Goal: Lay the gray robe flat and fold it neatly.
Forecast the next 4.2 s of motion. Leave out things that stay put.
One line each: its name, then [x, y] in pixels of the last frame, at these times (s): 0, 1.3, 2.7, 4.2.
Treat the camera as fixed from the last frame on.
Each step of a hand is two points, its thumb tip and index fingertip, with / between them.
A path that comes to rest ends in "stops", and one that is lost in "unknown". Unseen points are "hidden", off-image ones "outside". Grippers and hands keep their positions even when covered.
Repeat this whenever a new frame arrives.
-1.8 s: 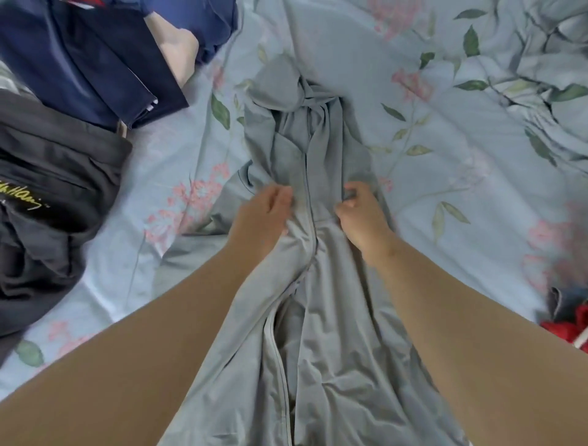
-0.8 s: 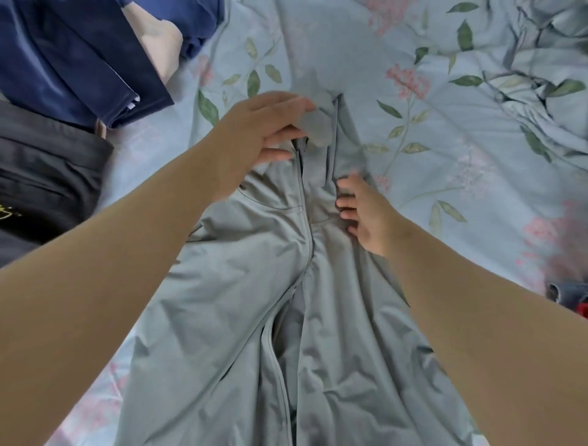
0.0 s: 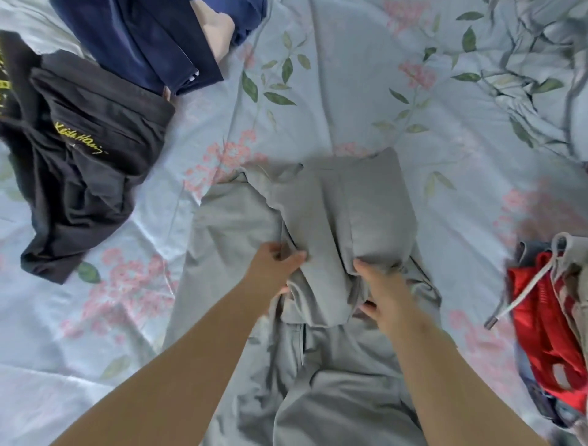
gray zip-up robe: [308, 308] [305, 363] [308, 259] [299, 363]
left hand: [302, 249]/[290, 246] [278, 290]/[267, 280] [252, 118]/[247, 115] [211, 369]/[212, 380]
right hand: [352, 260]/[363, 260] [361, 310]/[355, 309] [389, 141]/[389, 134] [375, 428]/[370, 432]

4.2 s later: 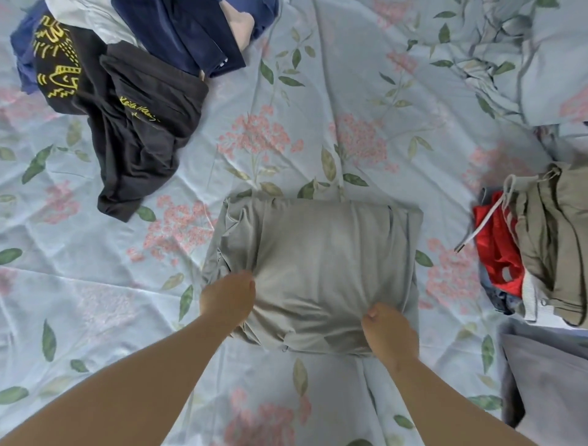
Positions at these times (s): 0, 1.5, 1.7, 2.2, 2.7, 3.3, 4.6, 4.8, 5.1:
gray zip-up robe: [314, 271] [341, 282] [343, 282] [328, 281] [307, 285] [301, 291] [312, 298] [309, 298] [308, 292]
left hand: [249, 274]/[248, 286] [206, 329]/[210, 315] [190, 297]/[182, 301] [239, 291]/[223, 292] [273, 282]/[261, 244] [319, 239]/[318, 209] [237, 310]/[223, 308] [255, 266]/[227, 261] [280, 265]/[271, 267]
right hand: [371, 314]/[368, 319] [271, 289]/[276, 264] [266, 297]/[272, 273] [329, 295]/[337, 279] [422, 336]/[423, 333] [317, 309]/[321, 325] [356, 334]/[357, 348] [355, 296]/[380, 305] [346, 292]/[355, 294]

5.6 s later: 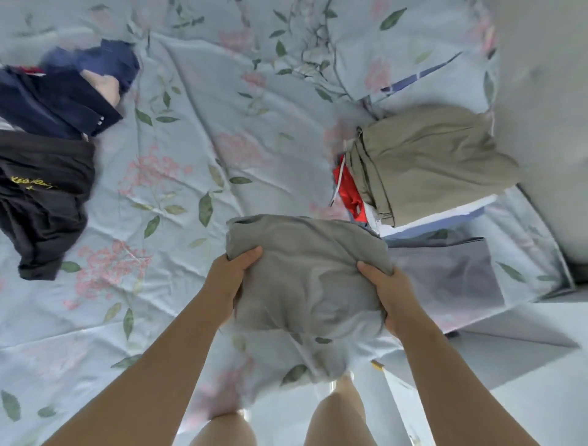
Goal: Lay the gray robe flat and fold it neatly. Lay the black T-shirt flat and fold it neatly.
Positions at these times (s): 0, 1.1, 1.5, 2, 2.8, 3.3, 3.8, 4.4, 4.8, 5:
gray zip-up robe: [308, 276] [431, 252] [431, 252] [431, 252] hidden hidden hidden hidden hidden hidden
black garment with yellow print: [44, 193] [44, 193] [44, 193] [44, 193] [42, 193] [18, 187] outside [38, 259] [51, 268] [78, 254]
left hand: [262, 247]/[259, 250] [311, 242]/[299, 232] [99, 288]/[103, 273] [2, 299]/[12, 285] [31, 263]/[7, 266] outside outside outside outside outside
right hand: [356, 263]/[362, 260] [358, 234]/[355, 219] [147, 282]/[163, 254] [72, 284]/[88, 255] [96, 251]/[105, 238] [89, 260]/[97, 246] outside [95, 234]/[85, 253] outside outside

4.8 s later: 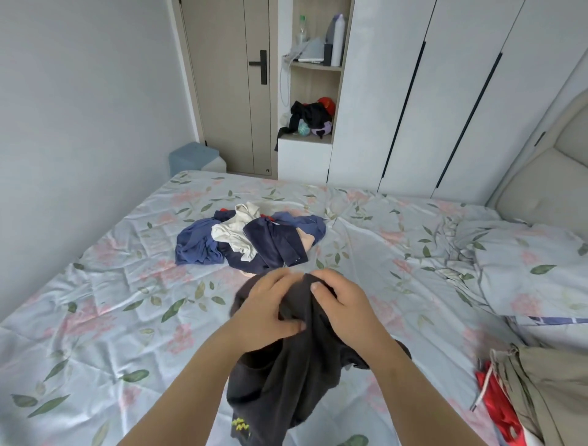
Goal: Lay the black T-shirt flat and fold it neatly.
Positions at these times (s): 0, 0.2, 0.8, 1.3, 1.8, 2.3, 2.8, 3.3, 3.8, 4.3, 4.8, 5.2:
black garment with yellow print: [289, 359] [312, 358] [286, 360] [288, 367] [298, 334] [299, 337] [321, 351] [308, 351] [315, 316] [316, 337] [312, 339] [322, 339]
left hand: [305, 323]/[303, 279] [293, 280]/[300, 283] [247, 285]/[254, 278] [299, 293]/[308, 293] [281, 271]/[282, 257] [300, 247]/[301, 244] [288, 303]/[289, 249] [292, 314]/[282, 301] [288, 264]/[280, 259] [308, 287]/[292, 286] [312, 283]/[304, 286] [299, 325]/[314, 285]
right hand: [310, 282]/[301, 283] [321, 279]/[322, 268] [345, 312]/[345, 323] [319, 315]/[323, 304] [336, 279]/[329, 270] [328, 341]/[327, 333] [333, 278]/[339, 282] [350, 298]/[365, 306] [361, 274]/[364, 272] [350, 305]/[353, 298] [331, 307]/[328, 299] [340, 301]/[336, 295]

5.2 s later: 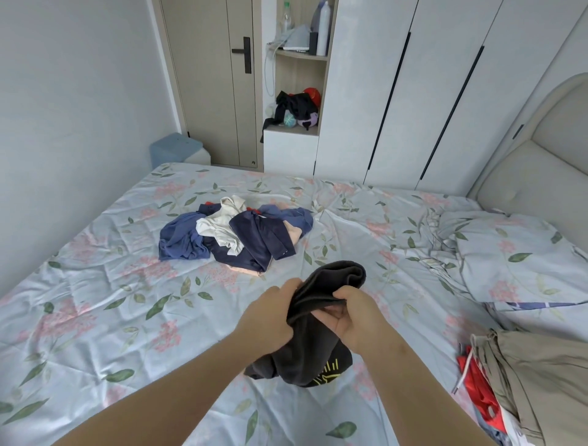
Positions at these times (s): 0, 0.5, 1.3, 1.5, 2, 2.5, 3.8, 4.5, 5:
black garment with yellow print: [311, 331] [282, 318] [335, 319] [325, 315] [339, 212] [313, 385] [315, 366] [316, 401] [315, 411]
left hand: [288, 319]/[302, 279] [269, 259]/[288, 239] [274, 233]/[275, 236] [276, 223]/[271, 229] [271, 176]/[273, 171] [259, 390]/[247, 398] [274, 406]/[289, 389] [279, 366]/[283, 363] [300, 390]/[295, 379]
right hand: [328, 294]/[324, 288] [312, 307]/[319, 231] [378, 233]/[380, 223] [374, 228]/[379, 223] [393, 176]/[402, 166] [352, 389]/[352, 385] [350, 423]/[335, 397] [358, 364]/[359, 358] [325, 387]/[327, 377]

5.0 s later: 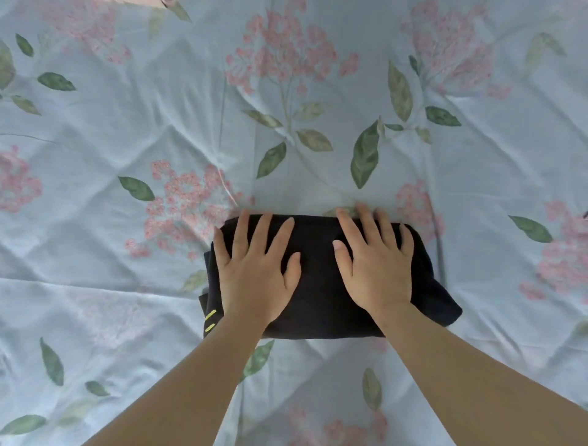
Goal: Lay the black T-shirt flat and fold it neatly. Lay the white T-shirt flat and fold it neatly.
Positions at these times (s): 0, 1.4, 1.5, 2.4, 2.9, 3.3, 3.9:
black garment with yellow print: [322, 276] outside outside outside hidden hidden hidden
left hand: [292, 251]/[284, 227] outside outside [586, 351]/outside [246, 221]/[240, 171] [145, 119]/[122, 83] [144, 127]/[136, 104]
right hand: [339, 239]/[343, 215] outside outside outside [288, 192]/[299, 150] [175, 84]/[172, 40] [158, 7]/[168, 8]

